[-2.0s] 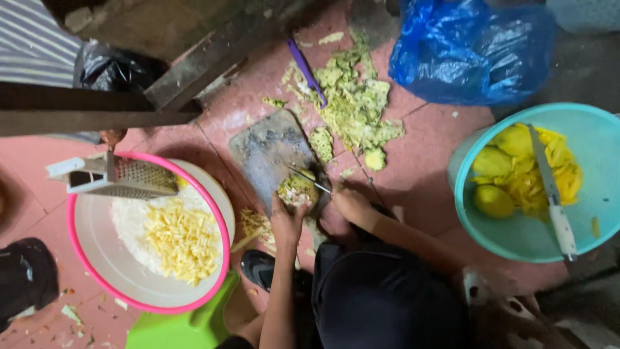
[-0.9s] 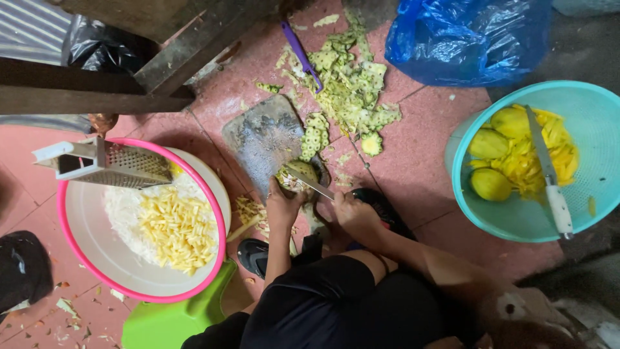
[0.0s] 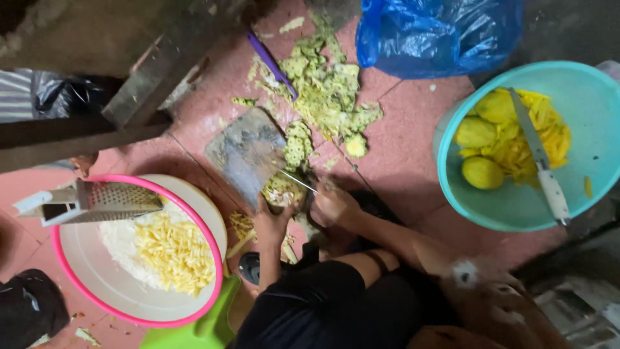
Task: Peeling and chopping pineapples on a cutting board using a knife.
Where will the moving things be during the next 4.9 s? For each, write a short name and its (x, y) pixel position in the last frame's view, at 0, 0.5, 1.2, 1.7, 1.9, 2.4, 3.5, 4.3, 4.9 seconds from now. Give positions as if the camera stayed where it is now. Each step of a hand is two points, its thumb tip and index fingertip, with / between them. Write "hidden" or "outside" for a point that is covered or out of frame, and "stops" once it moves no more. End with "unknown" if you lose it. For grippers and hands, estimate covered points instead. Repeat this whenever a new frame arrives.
red-handled knife: (300, 182) (290, 174) (328, 147) (309, 169) (302, 179) (301, 189) (279, 179) (284, 180) (286, 177)
pineapple peel strip: (297, 143) (297, 143) (296, 127) (306, 132) stops
left hand: (302, 205)/(264, 194) (300, 208)/(265, 196) (298, 204)/(267, 180) (300, 192)/(269, 186) (300, 202)/(273, 180) (297, 198)/(264, 190) (296, 195)/(273, 192) (301, 200)/(277, 195) (303, 200)/(276, 196)
right hand: (318, 197)/(322, 185) (317, 205)/(318, 178) (348, 157)/(346, 150) (335, 183)/(340, 176) (329, 191)/(334, 184) (327, 200)/(334, 193) (302, 189)/(304, 183) (315, 198)/(312, 184) (319, 192)/(318, 186)

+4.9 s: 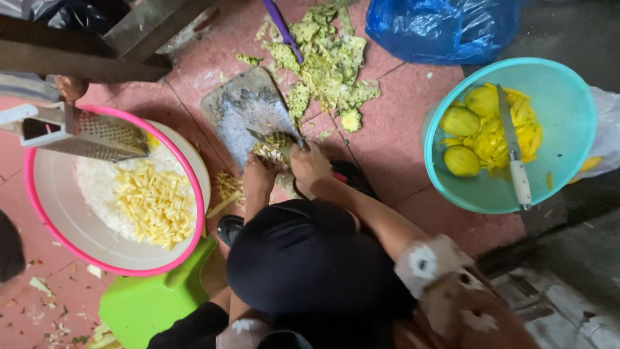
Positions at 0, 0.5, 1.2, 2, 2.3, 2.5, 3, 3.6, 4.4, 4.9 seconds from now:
red-handled knife: (269, 142) (265, 136) (286, 145) (290, 152) (274, 134) (285, 145) (274, 139) (284, 136) (292, 157) (283, 146)
pineapple peel strip: hidden hidden hidden hidden hidden hidden (281, 137) (292, 121) stops
right hand: (301, 162)/(300, 156) (300, 161)/(302, 155) (291, 156)/(301, 156) (315, 169)/(314, 162) (298, 151)/(299, 148) (309, 160)/(310, 157) (304, 153)/(303, 152) (308, 153)/(311, 140) (313, 182)/(316, 177) (299, 167)/(305, 161)

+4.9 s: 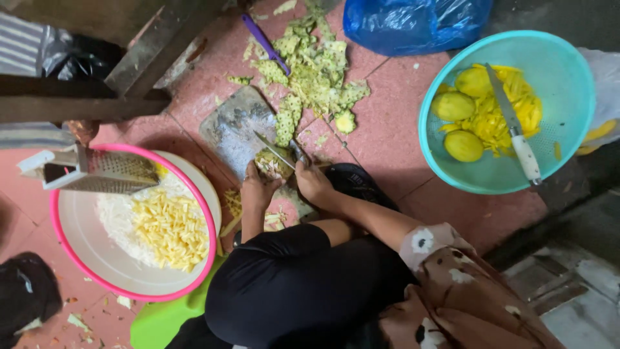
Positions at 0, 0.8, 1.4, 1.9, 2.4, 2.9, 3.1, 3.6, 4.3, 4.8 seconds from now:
small pineapple: (274, 164) (276, 167) (278, 165) (273, 166) (272, 166) (271, 166) (272, 166) (268, 167) (268, 168) (263, 173)
red-handled knife: (278, 153) (282, 152) (314, 172) (315, 164) (311, 163) (304, 175) (312, 162) (305, 159) (302, 138) (280, 154)
left hand: (286, 182)/(253, 162) (286, 186)/(253, 165) (286, 184)/(257, 165) (289, 181)/(252, 167) (285, 177)/(255, 168) (284, 178)/(255, 169) (286, 178)/(255, 169) (279, 179)/(253, 171) (281, 177)/(249, 172) (268, 182)/(232, 169)
right hand: (296, 171)/(301, 165) (300, 175)/(305, 166) (338, 190)/(339, 179) (332, 184)/(342, 180) (334, 190)/(341, 187) (306, 197)/(319, 184) (310, 192)/(325, 177) (328, 169)/(328, 163) (331, 151)/(331, 145) (312, 173)/(308, 159)

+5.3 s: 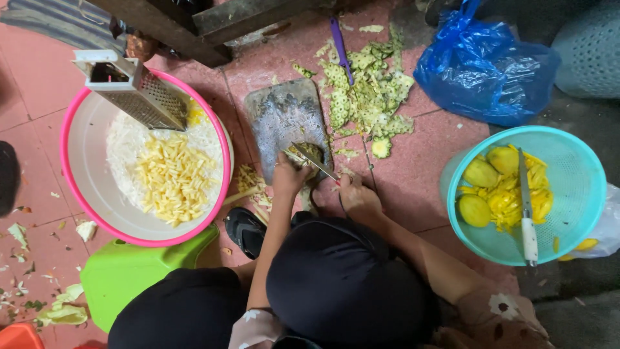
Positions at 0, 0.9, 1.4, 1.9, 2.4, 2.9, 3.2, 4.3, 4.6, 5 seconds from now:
small pineapple: (305, 158) (310, 159) (311, 160) (307, 163) (309, 162) (307, 163) (310, 162) (313, 168) (309, 168) (295, 168)
red-handled knife: (319, 164) (311, 155) (314, 157) (322, 161) (318, 160) (322, 157) (327, 159) (334, 160) (328, 161) (325, 160)
left hand: (312, 171)/(287, 160) (314, 169)/(292, 164) (314, 170)/(288, 164) (314, 171)/(286, 163) (315, 172)/(289, 167) (312, 171)/(288, 164) (316, 167)/(293, 165) (316, 173)/(300, 148) (301, 164)/(300, 153) (306, 186)/(257, 160)
right hand: (341, 188)/(350, 184) (333, 183)/(339, 171) (337, 191)/(339, 177) (339, 189)/(338, 184) (332, 188)/(338, 175) (344, 185)/(346, 172) (350, 180)/(350, 175) stops

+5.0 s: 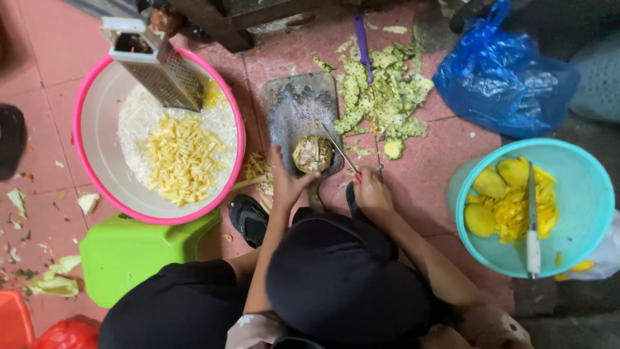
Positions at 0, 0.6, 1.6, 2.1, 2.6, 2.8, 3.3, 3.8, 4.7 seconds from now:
small pineapple: (313, 155) (307, 161) (308, 145) (317, 144) (320, 143) (319, 143) (324, 145) (326, 149) (332, 156)
red-handled knife: (341, 152) (329, 151) (340, 145) (330, 140) (329, 140) (333, 146) (333, 141) (327, 132) (339, 140)
left hand: (321, 174)/(276, 142) (320, 183)/(293, 151) (315, 162)/(290, 131) (309, 149)/(297, 128) (305, 140)/(300, 128) (304, 141)/(299, 129) (311, 143)/(304, 131) (313, 146)/(309, 134) (340, 178)/(312, 140)
right hand: (357, 184)/(363, 171) (346, 173)/(348, 166) (350, 169)/(354, 170) (354, 168)/(360, 160) (348, 167)/(357, 164) (347, 164)/(357, 164) (347, 162)/(354, 161) (346, 153)/(344, 158) (360, 165)/(359, 164)

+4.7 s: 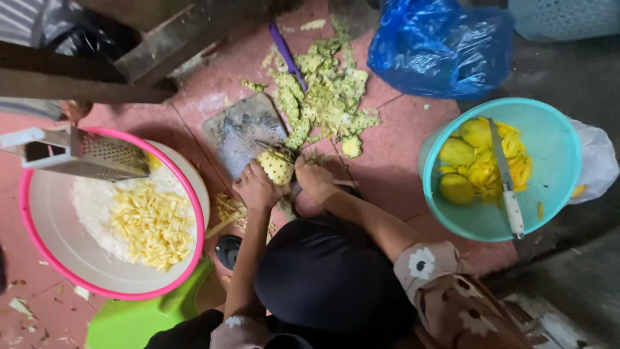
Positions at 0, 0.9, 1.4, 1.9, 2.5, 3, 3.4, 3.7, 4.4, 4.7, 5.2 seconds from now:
small pineapple: (276, 167) (271, 163) (253, 174) (264, 190) (250, 190) (256, 185) (261, 185) (261, 186) (260, 191) stops
red-handled knife: (277, 150) (287, 152) (296, 156) (297, 167) (279, 179) (266, 182) (255, 176) (264, 180) (270, 183) (268, 180) (277, 186)
round pineapple end slice: hidden (290, 140) (311, 129) stops
left hand: (292, 185)/(252, 159) (283, 183)/(252, 154) (276, 182)/(232, 172) (244, 176)/(262, 193) (249, 194)/(221, 192) (270, 199)/(228, 178) (281, 207)/(234, 178) (277, 199)/(238, 181) (281, 212)/(237, 185) stops
right hand: (305, 168)/(305, 166) (312, 171)/(315, 162) (313, 178)/(317, 171) (310, 185)/(314, 179) (295, 196)/(299, 180) (294, 198)/(301, 194) (288, 191)/(288, 188) (294, 192)/(293, 193) (301, 197)/(301, 196) (294, 192)/(295, 194) (298, 196)/(298, 193)

